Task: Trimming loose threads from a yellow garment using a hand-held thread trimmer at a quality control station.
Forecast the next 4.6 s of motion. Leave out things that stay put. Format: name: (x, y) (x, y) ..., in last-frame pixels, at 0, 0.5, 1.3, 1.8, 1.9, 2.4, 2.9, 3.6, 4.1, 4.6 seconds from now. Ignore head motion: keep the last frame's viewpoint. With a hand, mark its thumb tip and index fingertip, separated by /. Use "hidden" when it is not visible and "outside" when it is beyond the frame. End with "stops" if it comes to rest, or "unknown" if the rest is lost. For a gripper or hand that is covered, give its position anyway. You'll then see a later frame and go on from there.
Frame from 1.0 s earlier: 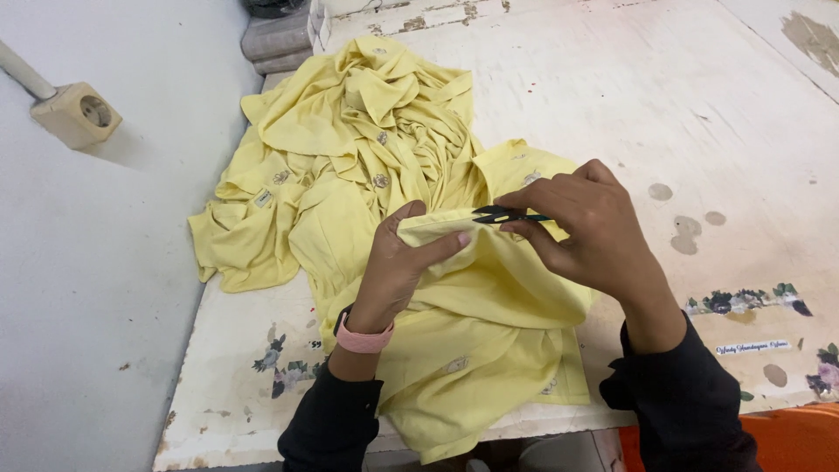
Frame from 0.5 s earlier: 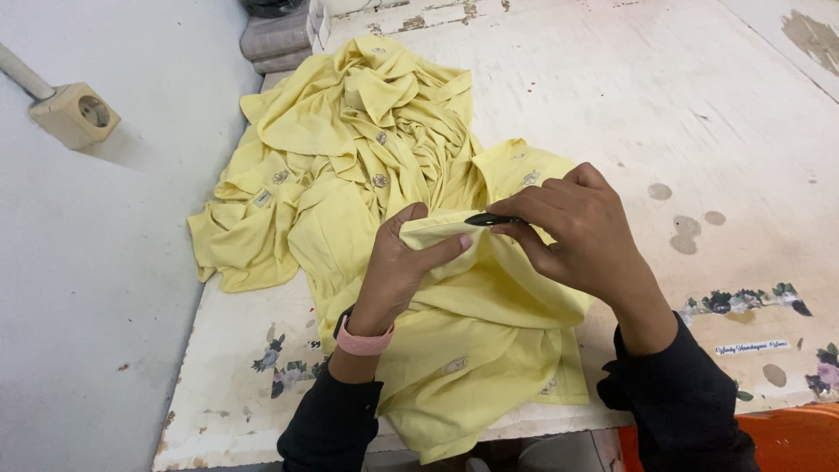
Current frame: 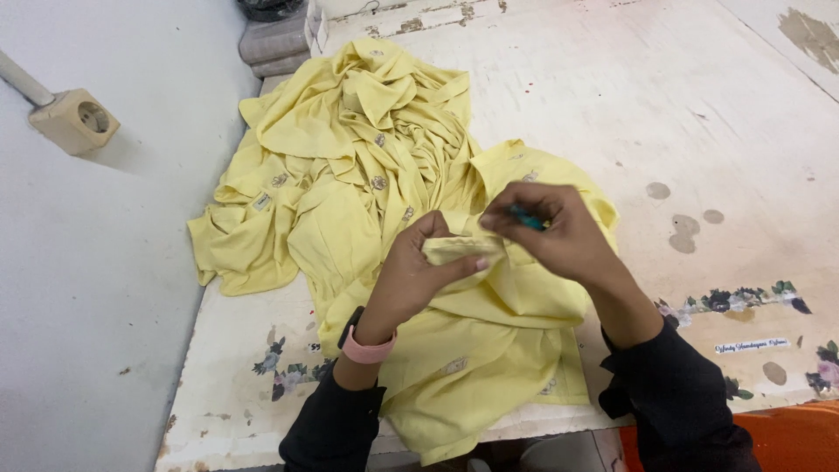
yellow garment: (478, 315) (478, 319) (421, 216) (436, 252) (435, 315) (452, 349) (464, 348) (485, 329) (497, 335) (507, 349)
black and teal thread trimmer: (524, 218) (528, 251) (665, 212) (752, 187) (770, 182) (630, 294) (728, 270) (701, 195) (681, 222) (783, 260)
left hand: (479, 263)/(442, 252) (486, 282)/(460, 238) unknown
right hand: (486, 226)/(478, 212) (487, 270)/(478, 255) (572, 180)/(554, 185) unknown

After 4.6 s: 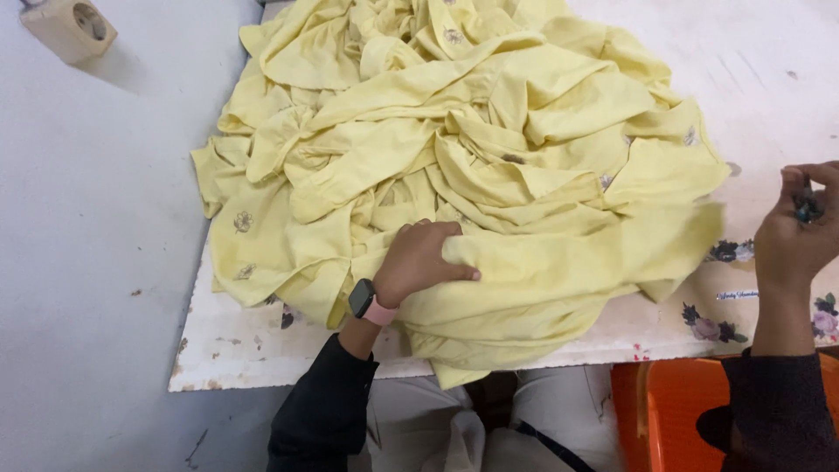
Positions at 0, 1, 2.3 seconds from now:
yellow garment: (518, 282) (496, 290) (502, 287)
black and teal thread trimmer: (805, 203) (570, 299) (505, 282)
left hand: (482, 275)/(460, 242) (485, 291)/(441, 289) (504, 299)/(467, 299)
right hand: (792, 165)/(788, 171) (513, 301)/(515, 290) (502, 288)/(500, 266)

